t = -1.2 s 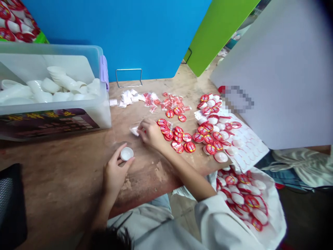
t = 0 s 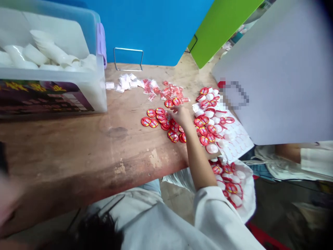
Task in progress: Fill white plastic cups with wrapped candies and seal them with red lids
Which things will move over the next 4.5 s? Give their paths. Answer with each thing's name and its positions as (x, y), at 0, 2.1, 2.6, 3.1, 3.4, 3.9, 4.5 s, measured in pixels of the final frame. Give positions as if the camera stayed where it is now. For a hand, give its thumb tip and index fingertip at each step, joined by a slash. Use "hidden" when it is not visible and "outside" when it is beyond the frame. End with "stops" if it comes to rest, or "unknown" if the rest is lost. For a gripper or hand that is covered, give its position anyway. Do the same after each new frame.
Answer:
white plastic cup: hidden (121, 164) (140, 161) (135, 165) (132, 161) (136, 165) (140, 168)
white wrapped candy: hidden (123, 164) (141, 160) hidden hidden hidden hidden
red wrapped candy: hidden (156, 142) (146, 160) (138, 164) (132, 159) (138, 163) hidden
red lid: (173, 137) (173, 137) (173, 137) (173, 137) (174, 137) (152, 152) (144, 165)
right hand: (171, 113)/(170, 110) (164, 145)/(163, 144) (150, 163)/(148, 162) (145, 172)/(139, 163) (172, 139)/(176, 138) (156, 160)/(155, 145) (140, 179)/(146, 160)

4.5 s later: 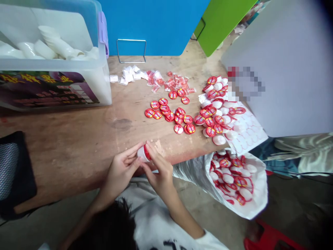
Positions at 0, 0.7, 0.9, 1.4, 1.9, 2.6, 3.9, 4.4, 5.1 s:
white plastic cup: (143, 154) (145, 155) (146, 154) (152, 156) (154, 155) (158, 158) (157, 160) (161, 154) (164, 153)
red lid: (147, 153) (151, 156) (154, 153) (159, 151) (160, 150) (167, 154) (166, 155) (168, 152) (172, 149)
left hand: (145, 158)/(142, 143) (152, 158)/(146, 146) (151, 158)/(146, 145) (151, 165)/(150, 148) unknown
right hand: (143, 164)/(148, 145) (155, 165)/(150, 152) (153, 164)/(150, 148) (153, 172)/(156, 149) (149, 163)/(155, 148) (158, 162)/(161, 157) (160, 163)/(159, 149) (160, 158)/(160, 146) (162, 154)/(165, 149)

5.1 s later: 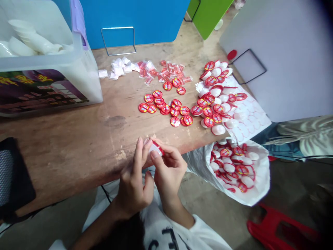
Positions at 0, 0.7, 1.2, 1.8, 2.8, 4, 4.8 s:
white plastic cup: (155, 150) (153, 146) (148, 147) (151, 151) (147, 152) (142, 156) (146, 155)
red lid: (158, 147) (157, 142) (152, 144) (155, 148) (153, 149) (147, 152) (147, 149)
left hand: (146, 170)/(141, 140) (153, 159)/(149, 136) (143, 146)/(150, 139) (144, 145)/(157, 144) (155, 158)/(147, 142) (153, 160)/(146, 146) (141, 146)/(147, 147)
right hand: (152, 151)/(155, 145) (157, 158)/(158, 138) (149, 157)/(150, 140) (154, 158)/(152, 147) (156, 159)/(152, 145) (146, 165)/(146, 149) (141, 162)/(146, 145)

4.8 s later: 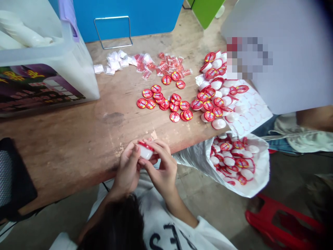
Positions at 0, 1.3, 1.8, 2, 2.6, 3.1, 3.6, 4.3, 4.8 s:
white plastic cup: (145, 151) (140, 154) (144, 156) (150, 159) (149, 161) (152, 153) (160, 151) (249, 105) (246, 82)
red lid: (146, 146) (144, 148) (148, 149) (151, 152) (149, 154) (151, 147) (160, 149) (248, 103) (246, 79)
left hand: (140, 143)/(147, 144) (142, 162)/(141, 146) (147, 165)/(141, 146) (153, 171)/(144, 149) (150, 172)/(145, 154) (151, 159)/(152, 146) (151, 157)/(149, 135) (134, 127)/(136, 120) (145, 108)/(148, 100)
right hand: (141, 159)/(145, 142) (143, 162)/(142, 148) (145, 163)/(144, 146) (149, 164)/(147, 152) (158, 150)/(151, 155) (161, 138)/(151, 145) (162, 154)/(157, 140) (251, 96)/(257, 92) (253, 73)/(251, 71)

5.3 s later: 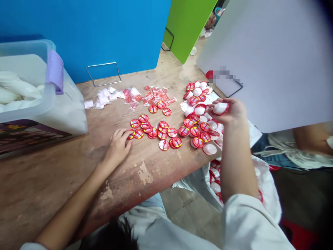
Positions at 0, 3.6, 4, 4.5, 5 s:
white plastic cup: hidden (95, 128) (97, 136) (98, 144) (99, 150)
short stack of white cups: hidden (96, 93) (99, 132) (100, 134) (101, 135)
stack of white cups: hidden (114, 114) (112, 136) (111, 138) (118, 136)
left hand: (131, 139)/(134, 133) (95, 109)/(101, 104) (113, 145)/(110, 131) (115, 150)/(106, 128) (102, 153)/(94, 126)

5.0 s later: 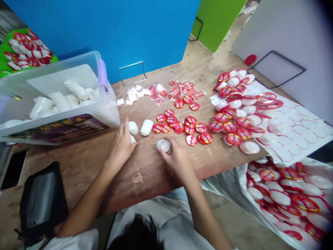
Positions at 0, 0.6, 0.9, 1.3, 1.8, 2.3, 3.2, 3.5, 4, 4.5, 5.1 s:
white plastic cup: (163, 145) (157, 155) (149, 161) (128, 167) (127, 170) (113, 165) (112, 162) (117, 162) (113, 165) (113, 164) (119, 169)
white plastic cup: (166, 147) (161, 155) (154, 159) (151, 162) (159, 155) stops
white wrapped candy: hidden hidden hidden hidden hidden hidden hidden hidden hidden (133, 100) (132, 117)
left hand: (134, 142)/(129, 118) (133, 143)/(128, 133) (136, 155)/(130, 140) (135, 171)/(130, 158) (132, 174)/(124, 162) (115, 169)/(113, 154) (113, 166)/(112, 154) (117, 166)/(116, 155) (113, 168)/(113, 158) (113, 167)/(113, 157) (121, 174)/(119, 160)
right hand: (161, 148)/(162, 139) (157, 157)/(161, 147) (152, 160)/(153, 156) (151, 162)/(152, 156) (156, 139)/(156, 132) (159, 103)/(158, 102) unknown

